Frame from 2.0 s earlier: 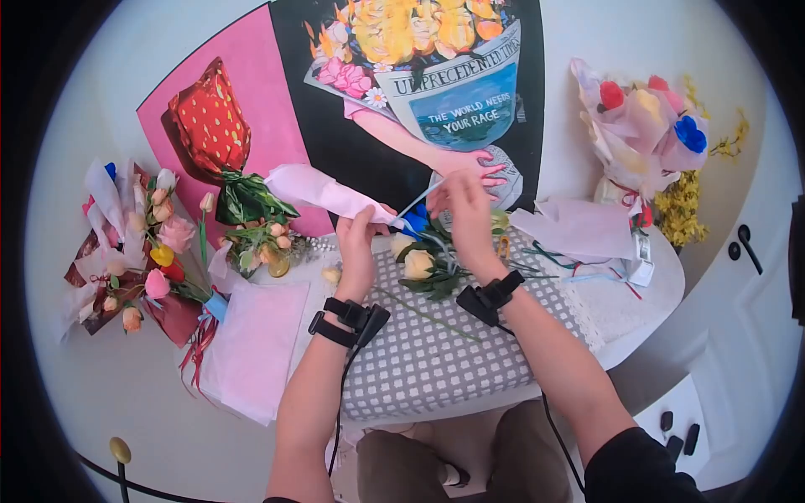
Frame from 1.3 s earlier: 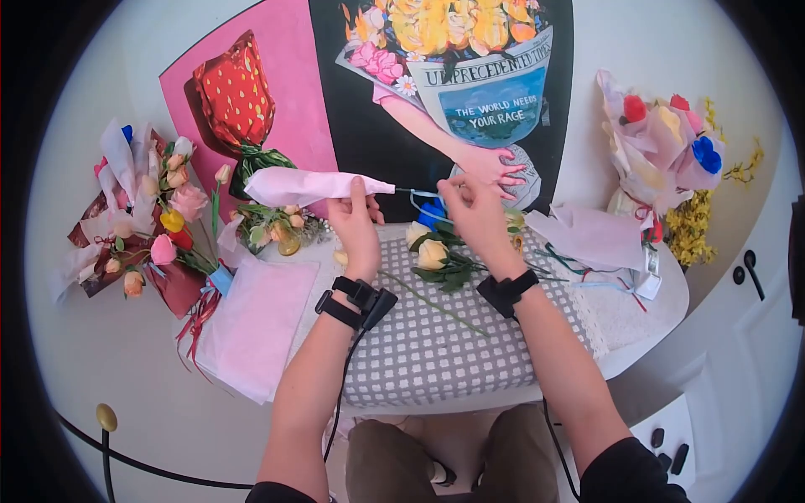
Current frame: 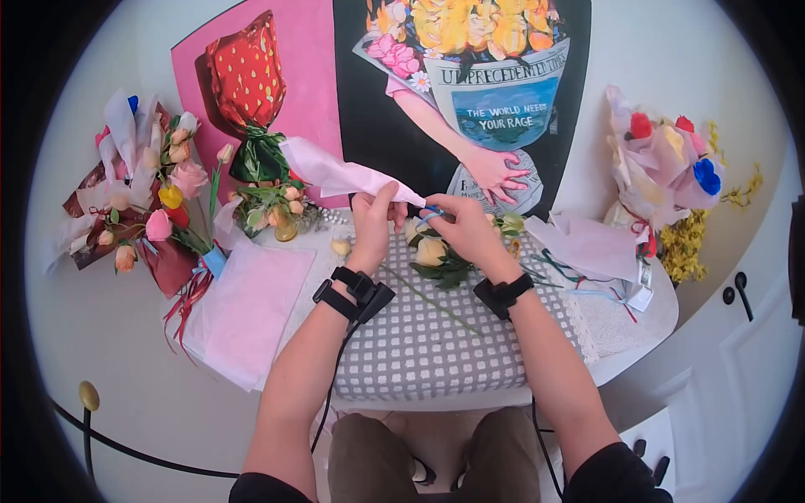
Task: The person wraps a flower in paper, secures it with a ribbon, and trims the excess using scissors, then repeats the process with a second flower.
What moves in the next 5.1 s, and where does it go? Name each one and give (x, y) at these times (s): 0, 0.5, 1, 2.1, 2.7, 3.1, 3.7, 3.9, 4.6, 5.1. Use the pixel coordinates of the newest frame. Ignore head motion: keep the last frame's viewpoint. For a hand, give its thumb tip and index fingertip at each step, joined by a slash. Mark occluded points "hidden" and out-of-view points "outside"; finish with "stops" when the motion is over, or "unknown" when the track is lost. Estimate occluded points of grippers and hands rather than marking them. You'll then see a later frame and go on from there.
red rose: hidden (294, 182) (285, 205) (276, 216) (253, 256) (317, 153) (386, 121) (361, 130) (418, 127) (456, 130)
pink wrapping paper: (346, 176) (341, 183) (331, 191) (315, 200) (278, 224) (357, 170) (400, 158) (386, 156) (417, 170) (441, 165)
light blue ribbon: (429, 218) (428, 229) (427, 208) (452, 186) (503, 224) (540, 250) (593, 292) stops
left hand: (390, 180)/(402, 199) (391, 186)/(394, 201) (376, 180)/(389, 192) (369, 184)/(368, 205) (312, 185)/(325, 185) (408, 190)/(406, 187) (406, 178)/(412, 189) (404, 179)/(414, 191) (407, 185)/(414, 196) (420, 202)/(425, 192)
right hand: (429, 222)/(428, 211) (439, 198)/(429, 183) (454, 186)/(459, 184) (491, 179)/(480, 181) (551, 196)/(547, 186) (481, 183)/(490, 158) (420, 217)/(418, 212) (419, 219)/(418, 211) (434, 196)/(436, 185) (434, 203)/(440, 189)

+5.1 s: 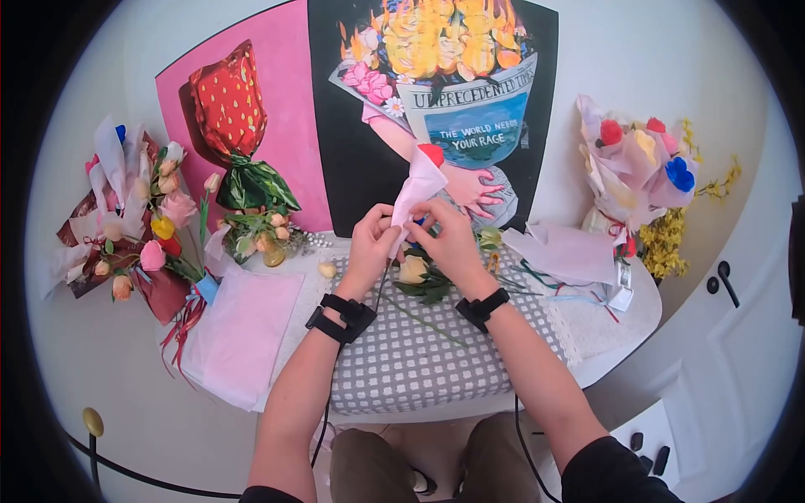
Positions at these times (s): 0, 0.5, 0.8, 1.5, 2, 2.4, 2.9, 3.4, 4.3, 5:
red rose: (429, 155) (417, 154) (392, 148) (375, 147) (351, 142) (369, 139) (373, 138) (369, 138) (368, 140) (378, 142)
pink wrapping paper: (416, 189) (411, 194) (390, 194) (374, 190) (367, 176) (395, 178) (403, 178) (403, 180) (405, 180) (417, 184)
small scissors: hidden hidden hidden (489, 239) (403, 221) (414, 221) (421, 220) (418, 223) (423, 219) (427, 216)
left hand: (399, 225)/(403, 215) (396, 228)/(402, 221) (391, 225)/(399, 220) (392, 220)/(399, 215) (379, 205)/(386, 211) (390, 211)/(394, 214) (393, 212)/(398, 217) (394, 212)/(395, 221) (399, 212)/(405, 214) (409, 217)/(412, 215)
right hand: (412, 226)/(417, 212) (433, 214)/(434, 213) (503, 259)/(495, 254) (498, 246)/(494, 235) (415, 226)/(413, 244) (426, 222)/(419, 252) (432, 215)/(422, 249) (429, 219)/(421, 252) (434, 221)/(426, 250) (438, 217)/(429, 249)

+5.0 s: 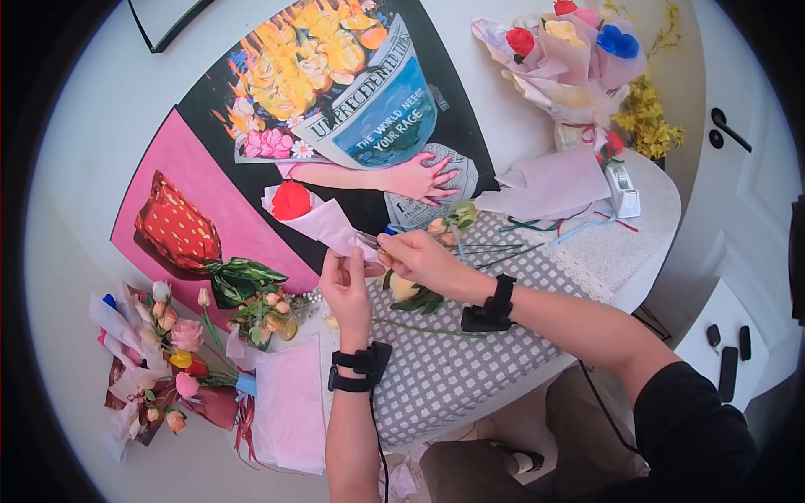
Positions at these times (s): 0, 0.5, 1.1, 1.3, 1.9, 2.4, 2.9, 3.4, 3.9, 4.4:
red rose: (291, 200) (291, 197) (327, 192) (326, 195) (388, 184) (449, 194) (419, 141) (352, 215) (381, 260) hidden
pink wrapping paper: (330, 226) (328, 231) (356, 228) (351, 236) (343, 233) (314, 253) (215, 252) (289, 387) (288, 398) (288, 398)
small scissors: (371, 240) (403, 180) hidden hidden hidden hidden hidden hidden hidden hidden
left hand: (357, 250)/(361, 245) (346, 250)/(353, 244) (356, 254)/(370, 244) (370, 253)/(382, 253) (347, 260)/(344, 246) (299, 278)/(291, 270) (191, 312)/(177, 298) (318, 400)/(302, 397) (396, 268)/(389, 253) (401, 272)/(403, 253)
right hand: (381, 236)/(391, 269) (410, 186)/(417, 197) (380, 252)/(382, 242) (381, 260)/(379, 249) (386, 238)/(381, 235) (412, 214)/(404, 217) (422, 176)/(410, 183) (409, 213)/(399, 204) (428, 249)/(425, 243) (434, 175)/(436, 166)

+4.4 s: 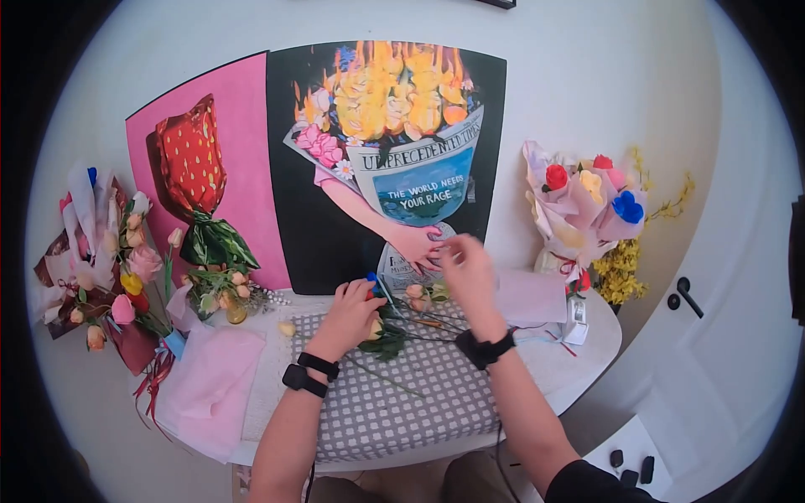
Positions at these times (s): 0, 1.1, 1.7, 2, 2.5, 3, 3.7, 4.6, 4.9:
cream rose: (590, 184) (641, 64) (343, 168) (268, 219) (269, 221) (256, 240) hidden (301, 227) (294, 225)
pink wrapping paper: (585, 204) (611, 100) (357, 250) (303, 239) (302, 246) (292, 256) (286, 247) (332, 261) (324, 259)
light blue ribbon: hidden hidden (356, 352) (339, 320) (342, 313) (357, 291) (344, 325) (360, 344) (356, 349)
left hand: (375, 315)/(383, 300) (369, 296)/(369, 278) (358, 275)/(364, 271) (310, 258)/(314, 257) (309, 261)/(308, 260) (300, 263)/(300, 262) (292, 262)/(294, 255) (336, 280)/(335, 273) (328, 277)/(328, 272)
right hand: (444, 252)/(448, 245) (646, 93)/(649, 80) (395, 219)/(410, 212) (336, 313)/(349, 309) (347, 303)/(358, 306) (390, 272)/(387, 282) (350, 324)/(353, 322) (369, 347)/(379, 348) (364, 349)/(376, 353)

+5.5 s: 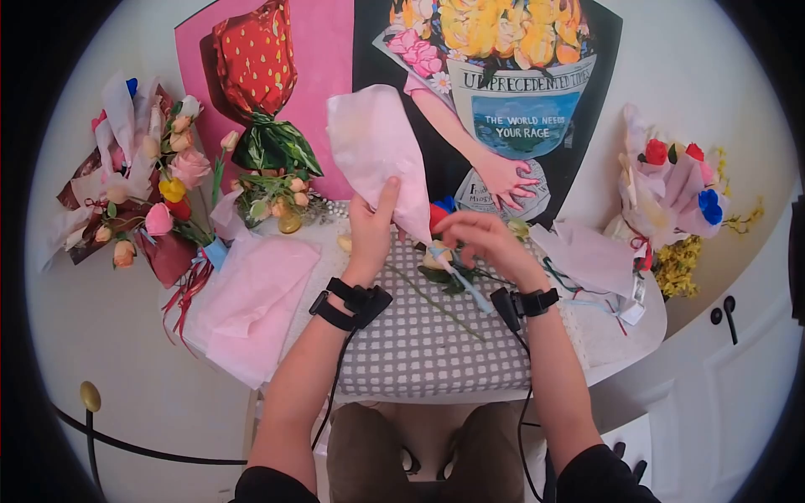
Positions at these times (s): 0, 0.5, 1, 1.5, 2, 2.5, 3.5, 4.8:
cream rose: (361, 127) (345, 124) (329, 128) (328, 129) (302, 138) (318, 134) (375, 109) (323, 119)
pink wrapping paper: (379, 153) (388, 155) (375, 156) (375, 157) (352, 159) (368, 158) (412, 163) (379, 162)
light blue ribbon: (455, 270) (417, 264) (438, 267) (438, 279) (513, 242) (532, 220) (533, 250) hidden
left hand: (392, 181)/(400, 182) (395, 180)/(400, 181) (386, 177)/(390, 181) (386, 177)/(388, 179) (363, 173)/(368, 178) (378, 177)/(378, 173) (416, 193)/(408, 171) (410, 193)/(403, 169)
right hand: (454, 227)/(440, 231) (432, 250)/(431, 256) (447, 231)/(442, 239) (437, 246)/(431, 242) (545, 187)/(539, 188) (543, 203)/(553, 200) (437, 231)/(422, 253) (501, 253)/(497, 254)

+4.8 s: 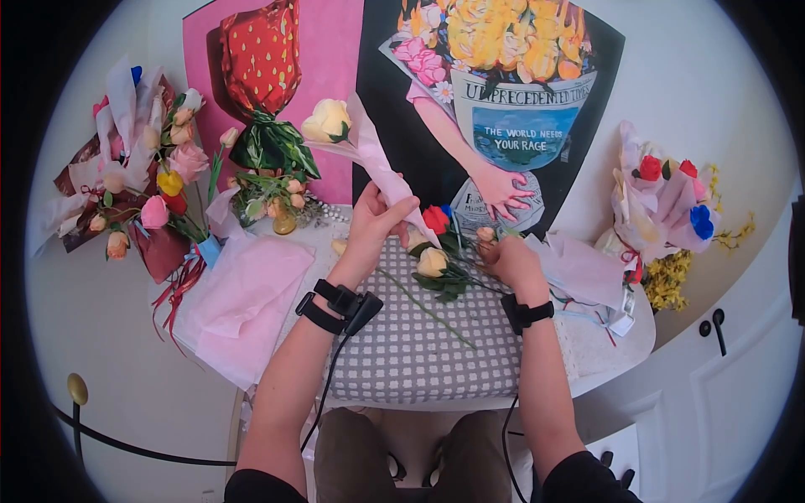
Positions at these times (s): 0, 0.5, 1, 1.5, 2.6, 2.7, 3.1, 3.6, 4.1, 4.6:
small scissors: hidden hidden (460, 218) (474, 232) (483, 211) (481, 208) (500, 198) (441, 228) (438, 219) (454, 220)
cream rose: (327, 121) (326, 125) (313, 131) (304, 139) (322, 136) (325, 136) (331, 139) (297, 153) (292, 175) (285, 176)
pink wrapping paper: (380, 167) (379, 168) (366, 169) (360, 170) (375, 175) (377, 177) (383, 183) (361, 182) (356, 186) (347, 184)
light blue ribbon: hidden hidden hidden (462, 243) (468, 243) (469, 240) (467, 265) (451, 275) stops
left hand: (410, 199)/(403, 176) (410, 199)/(403, 179) (402, 194)/(396, 191) (397, 190)/(397, 197) (411, 198)/(405, 204) (411, 197)/(407, 207) (413, 199)/(411, 209) (393, 189)/(396, 187) (394, 190)/(396, 199) (397, 208)/(402, 183)
right hand: (494, 262)/(490, 264) (486, 259)/(497, 260) (476, 222)/(463, 215) (478, 227)/(483, 236) (476, 212)/(469, 219) (477, 209)/(470, 213) (500, 195)/(480, 197) (448, 234)/(448, 241) (448, 226)/(448, 226) (467, 222)/(463, 224)

